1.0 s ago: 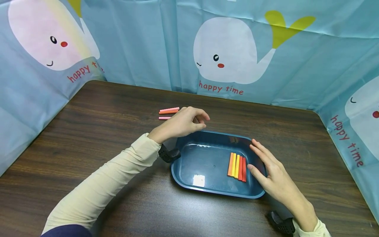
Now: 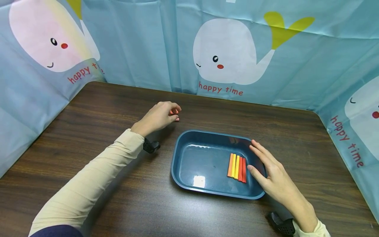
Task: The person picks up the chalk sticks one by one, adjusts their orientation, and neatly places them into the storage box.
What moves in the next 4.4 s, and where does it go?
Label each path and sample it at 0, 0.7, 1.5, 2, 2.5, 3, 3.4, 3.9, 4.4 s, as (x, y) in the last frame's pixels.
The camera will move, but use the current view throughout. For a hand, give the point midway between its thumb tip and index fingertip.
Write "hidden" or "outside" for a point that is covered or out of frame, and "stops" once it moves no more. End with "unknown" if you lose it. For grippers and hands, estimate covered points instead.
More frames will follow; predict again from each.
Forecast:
orange chalk stick: (173, 113) (173, 113) (173, 114) (174, 115) (174, 116) (177, 117) (179, 117) (184, 118) (189, 121)
pink chalk stick: (176, 120) (176, 120) (176, 120) (173, 118) (172, 139) (171, 146) stops
left hand: (175, 114) (169, 114) (168, 115) (167, 114) (169, 116) (173, 117) (176, 118) (181, 118) (187, 120)

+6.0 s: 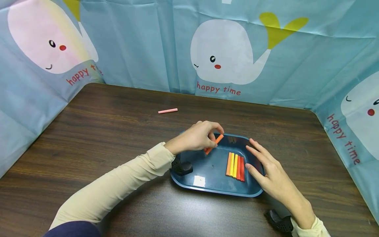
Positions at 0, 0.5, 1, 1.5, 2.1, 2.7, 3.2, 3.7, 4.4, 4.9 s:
orange chalk stick: (214, 145) (220, 152) (221, 159) (224, 162) stops
left hand: (217, 141) (223, 149) (224, 154) (226, 155) (225, 154) (228, 151) (223, 144) (208, 134) (190, 130) (179, 131)

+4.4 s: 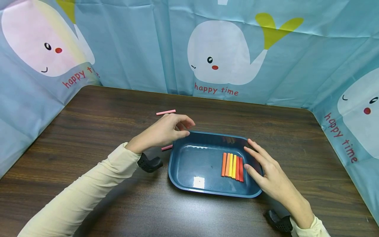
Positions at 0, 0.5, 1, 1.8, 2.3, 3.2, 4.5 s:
pink chalk stick: (168, 147) (168, 147) (168, 147) (169, 142) (170, 139) (167, 132) (195, 137)
left hand: (187, 132) (177, 132) (172, 135) (172, 142) (168, 140) (166, 129) (196, 132)

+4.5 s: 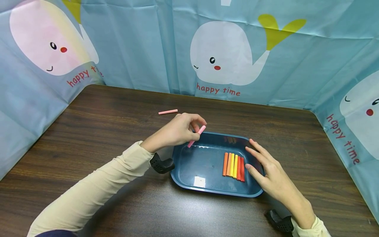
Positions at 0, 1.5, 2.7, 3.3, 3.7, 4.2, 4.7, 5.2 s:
pink chalk stick: (197, 136) (218, 154) (221, 164) stops
left hand: (198, 132) (222, 150) (222, 154) (220, 152) (221, 153) (219, 147) (209, 136) (198, 127)

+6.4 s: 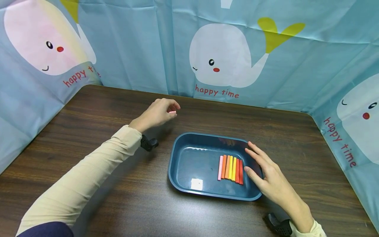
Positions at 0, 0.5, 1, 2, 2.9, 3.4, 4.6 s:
salmon-pink chalk stick: (171, 113) (171, 113) (170, 113) (169, 116) (171, 115) (175, 117) (186, 126)
left hand: (173, 112) (169, 111) (165, 112) (165, 115) (168, 114) (173, 115) (186, 123)

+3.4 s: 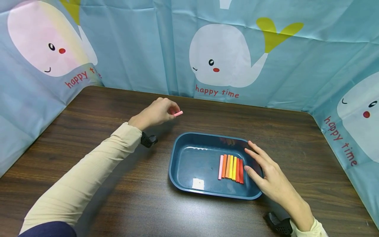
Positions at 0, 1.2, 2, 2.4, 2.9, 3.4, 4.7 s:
salmon-pink chalk stick: (174, 116) (186, 125) (199, 137) (205, 142) (209, 152) (212, 161) (215, 165)
left hand: (173, 115) (187, 123) (201, 133) (207, 139) (212, 147) (216, 155) (217, 155)

